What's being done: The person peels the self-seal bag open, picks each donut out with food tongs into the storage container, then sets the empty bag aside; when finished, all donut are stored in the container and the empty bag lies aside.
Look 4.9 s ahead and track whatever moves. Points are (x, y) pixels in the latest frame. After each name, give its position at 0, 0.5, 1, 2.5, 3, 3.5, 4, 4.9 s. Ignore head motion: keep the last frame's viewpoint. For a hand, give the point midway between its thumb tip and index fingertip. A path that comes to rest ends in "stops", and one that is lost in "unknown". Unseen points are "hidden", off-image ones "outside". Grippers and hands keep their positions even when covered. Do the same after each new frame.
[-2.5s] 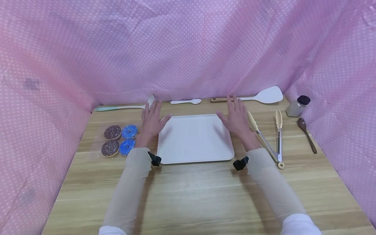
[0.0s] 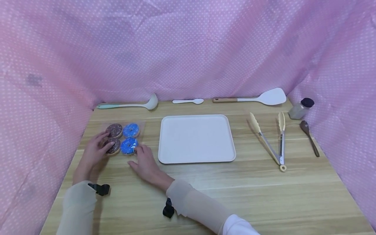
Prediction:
right hand: (128, 156) (131, 155) (135, 152) (141, 144) (134, 139) (137, 137) (139, 139) (141, 134)

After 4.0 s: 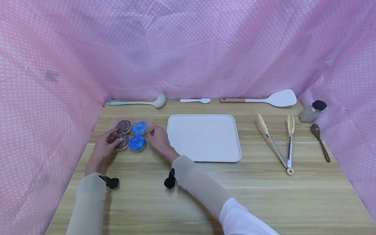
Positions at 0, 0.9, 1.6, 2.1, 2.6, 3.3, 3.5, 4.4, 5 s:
right hand: (146, 135) (148, 131) (146, 126) (148, 126) (153, 127) stops

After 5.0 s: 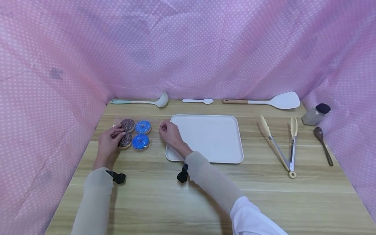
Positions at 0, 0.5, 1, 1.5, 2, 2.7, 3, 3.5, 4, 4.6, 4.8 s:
left hand: (121, 131) (119, 132) (118, 130) (118, 129) (117, 128) (117, 130) (116, 129) stops
right hand: (158, 128) (156, 132) (151, 137) (149, 140) (148, 141) (148, 142) (148, 141) (148, 142) (148, 142) (149, 140) (152, 138)

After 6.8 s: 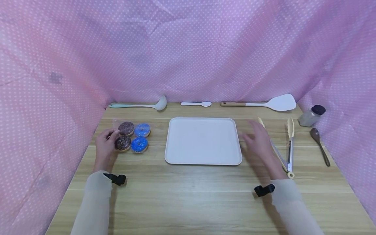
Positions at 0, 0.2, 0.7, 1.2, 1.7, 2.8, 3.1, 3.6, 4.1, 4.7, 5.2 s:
food tongs with cream tips: (282, 147) (282, 147) (282, 147) (281, 144) (281, 144) (232, 129) (210, 130) (188, 135) (176, 139) (171, 139) (169, 136)
right hand: (246, 127) (257, 130) (278, 135) (280, 145) (281, 145) (231, 128) (209, 131) (186, 137) (175, 141) (171, 141) (168, 139)

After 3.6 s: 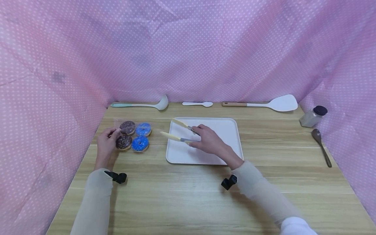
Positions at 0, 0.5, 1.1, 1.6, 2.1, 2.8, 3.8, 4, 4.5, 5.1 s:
food tongs with cream tips: (189, 135) (177, 139) (172, 138) (170, 136) (169, 134) (168, 132) (178, 134) (181, 134) (192, 135) (206, 134)
blue sprinkled donut: (143, 129) (143, 129) (143, 129) (143, 129) (143, 129) (144, 130) (152, 130) (154, 130) (164, 129) (180, 126)
right hand: (188, 137) (177, 141) (172, 141) (170, 138) (170, 135) (169, 133) (178, 135) (181, 136) (193, 136) (207, 135)

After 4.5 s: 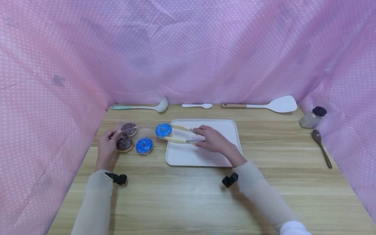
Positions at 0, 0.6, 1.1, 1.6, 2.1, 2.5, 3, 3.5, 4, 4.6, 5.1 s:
food tongs with cream tips: (192, 136) (205, 135) (213, 135) (215, 135) (207, 134) (196, 135) (181, 140) (173, 142) (171, 142) (175, 142) (187, 139)
blue sprinkled donut: (163, 131) (179, 127) (188, 126) stops
blue sprinkled donut: (145, 146) (145, 146) (145, 146) (145, 146) (145, 146) (145, 146) (145, 146) (145, 146) (144, 146) (147, 144) (159, 138)
right hand: (192, 138) (207, 136) (215, 136) (217, 136) (208, 135) (197, 136) (182, 141) (175, 144) (172, 143) (176, 143) (188, 140)

